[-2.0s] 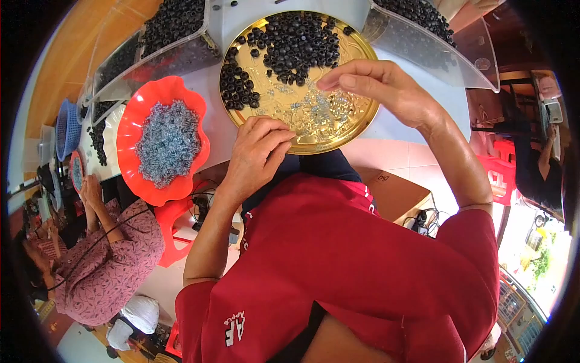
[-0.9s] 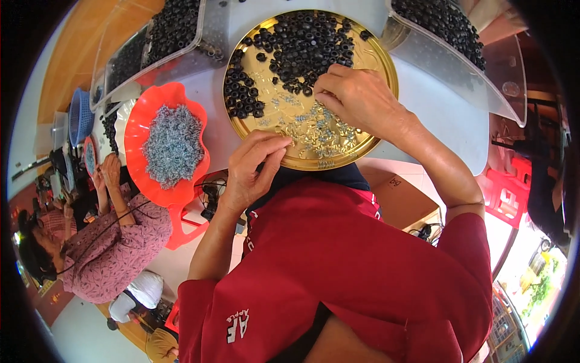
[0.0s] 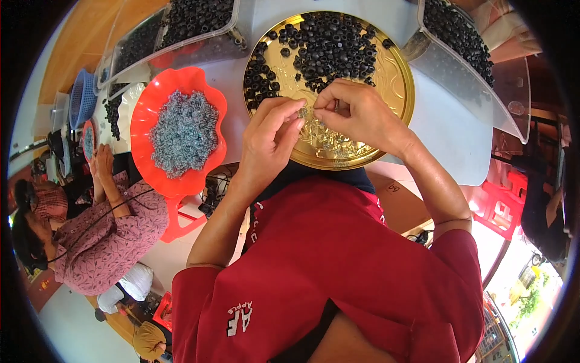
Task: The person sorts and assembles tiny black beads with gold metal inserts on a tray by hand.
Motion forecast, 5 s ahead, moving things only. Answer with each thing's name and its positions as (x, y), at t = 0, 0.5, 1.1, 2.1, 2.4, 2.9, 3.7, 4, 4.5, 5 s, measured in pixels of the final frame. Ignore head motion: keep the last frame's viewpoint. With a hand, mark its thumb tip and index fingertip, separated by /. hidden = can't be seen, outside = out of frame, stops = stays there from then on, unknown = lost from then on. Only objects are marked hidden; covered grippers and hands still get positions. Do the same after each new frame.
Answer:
left hand: (297, 117)/(301, 102) (297, 110)/(298, 98) (286, 103)/(284, 95) (300, 112)/(295, 98) (298, 111)/(294, 99) (303, 113)/(299, 100) (287, 96)/(297, 104) (297, 98)/(301, 99) (289, 102)/(291, 90) (291, 101)/(290, 89)
right hand: (320, 114)/(324, 105) (308, 108)/(309, 107) (311, 110)/(313, 105) (309, 97)/(301, 99) (311, 96)/(303, 96) (310, 103)/(305, 93) (305, 105)/(298, 93) (308, 99)/(300, 89) (308, 97)/(304, 76) (302, 99)/(298, 89)

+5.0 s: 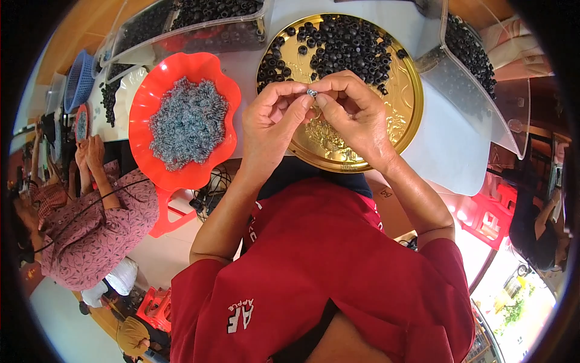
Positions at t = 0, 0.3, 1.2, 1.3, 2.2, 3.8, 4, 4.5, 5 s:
small tangled metal springs: (312, 93) (310, 93) (310, 94) (310, 93) (311, 93) (315, 98) (314, 98) (316, 107) (312, 102)
left hand: (308, 99)/(307, 87) (308, 102)/(306, 90) (305, 101)/(302, 91) (306, 101)/(304, 93) (306, 102)/(306, 92) (312, 107)/(309, 97) (312, 108)/(311, 95) (309, 111)/(311, 99) (305, 110)/(307, 98)

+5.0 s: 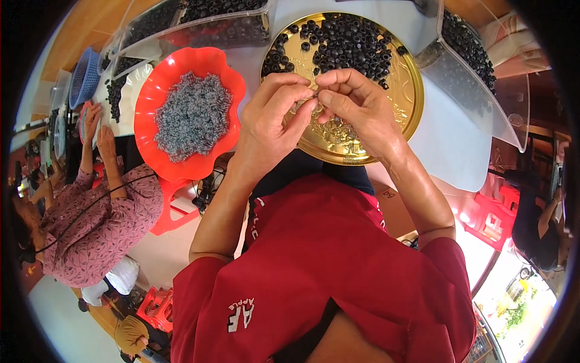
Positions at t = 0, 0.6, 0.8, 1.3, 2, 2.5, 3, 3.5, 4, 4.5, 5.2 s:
left hand: (309, 102)/(311, 90) (316, 109)/(321, 92) (313, 105)/(320, 88) (315, 102)/(315, 89) (314, 98)/(309, 90) (309, 96)/(302, 94) (302, 94)/(300, 86) (298, 129)/(303, 113) (295, 137)/(301, 122) (299, 132)/(305, 118) (296, 141)/(303, 129)
right hand: (325, 94)/(317, 82) (327, 98)/(319, 76) (329, 92)/(318, 74) (328, 89)/(316, 75) (325, 87)/(324, 60) (332, 76)/(337, 53) (349, 79)/(349, 60) (323, 83)/(320, 69) (315, 105)/(308, 98) (317, 103)/(310, 93) (304, 114)/(304, 107)

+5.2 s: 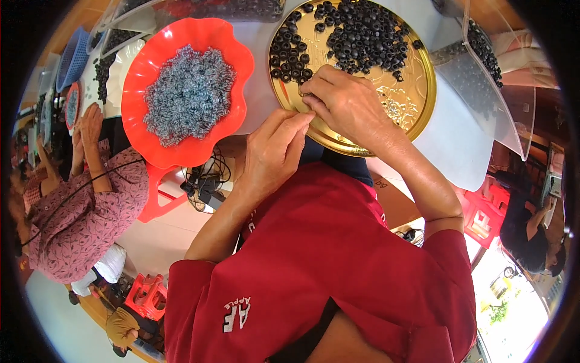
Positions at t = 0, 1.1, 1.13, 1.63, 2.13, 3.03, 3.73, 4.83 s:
left hand: (302, 126)/(310, 114) (305, 122)/(315, 111) (307, 122)/(317, 111) (307, 120)/(317, 108) (301, 116)/(310, 104) (311, 112)/(315, 99) (321, 109)/(327, 97) (326, 104)/(330, 89)
right hand: (311, 99)/(312, 91) (364, 93)/(364, 87) (362, 97)/(361, 91) (326, 105)/(328, 99) (329, 102)/(333, 94) (359, 92)/(357, 84) (352, 96)/(348, 87) (340, 98)/(333, 86)

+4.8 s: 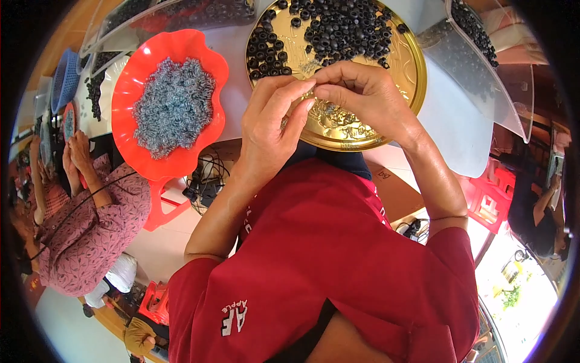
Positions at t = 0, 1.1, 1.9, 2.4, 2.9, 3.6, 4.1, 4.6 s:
left hand: (308, 101)/(309, 85) (307, 93)/(314, 78) (300, 89)/(301, 81) (300, 84)/(304, 84) (304, 91)/(303, 77) (298, 88)/(301, 83) (293, 98)/(285, 92) (287, 94)/(286, 79)
right hand: (321, 93)/(314, 81) (321, 91)/(316, 58) (319, 84)/(318, 45) (321, 81)/(323, 41) (323, 82)/(326, 40) (319, 86)/(329, 38) (337, 67)/(345, 36) (364, 59)/(363, 36)

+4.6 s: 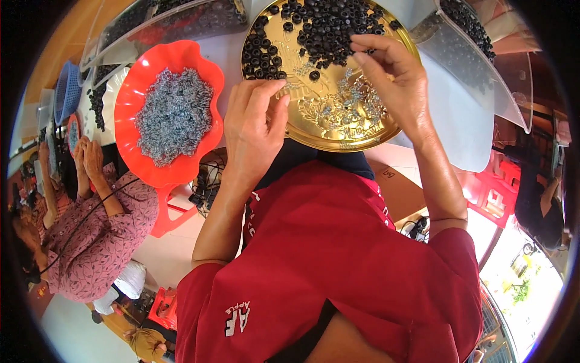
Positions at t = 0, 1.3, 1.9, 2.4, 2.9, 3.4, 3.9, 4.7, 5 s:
small tangled metal springs: hidden hidden (363, 79) (317, 87) (311, 84) (307, 83) (301, 78) (300, 82) (301, 84)
left hand: (283, 98)/(282, 84) (301, 110)/(305, 101) unknown
right hand: (358, 59)/(355, 36) (377, 69)/(375, 62) (371, 79)/(372, 74) (326, 90)/(323, 86) (318, 85)/(314, 69) (315, 90)/(312, 70) (317, 88)/(307, 73) (365, 74)/(363, 61) (345, 84)/(346, 81)

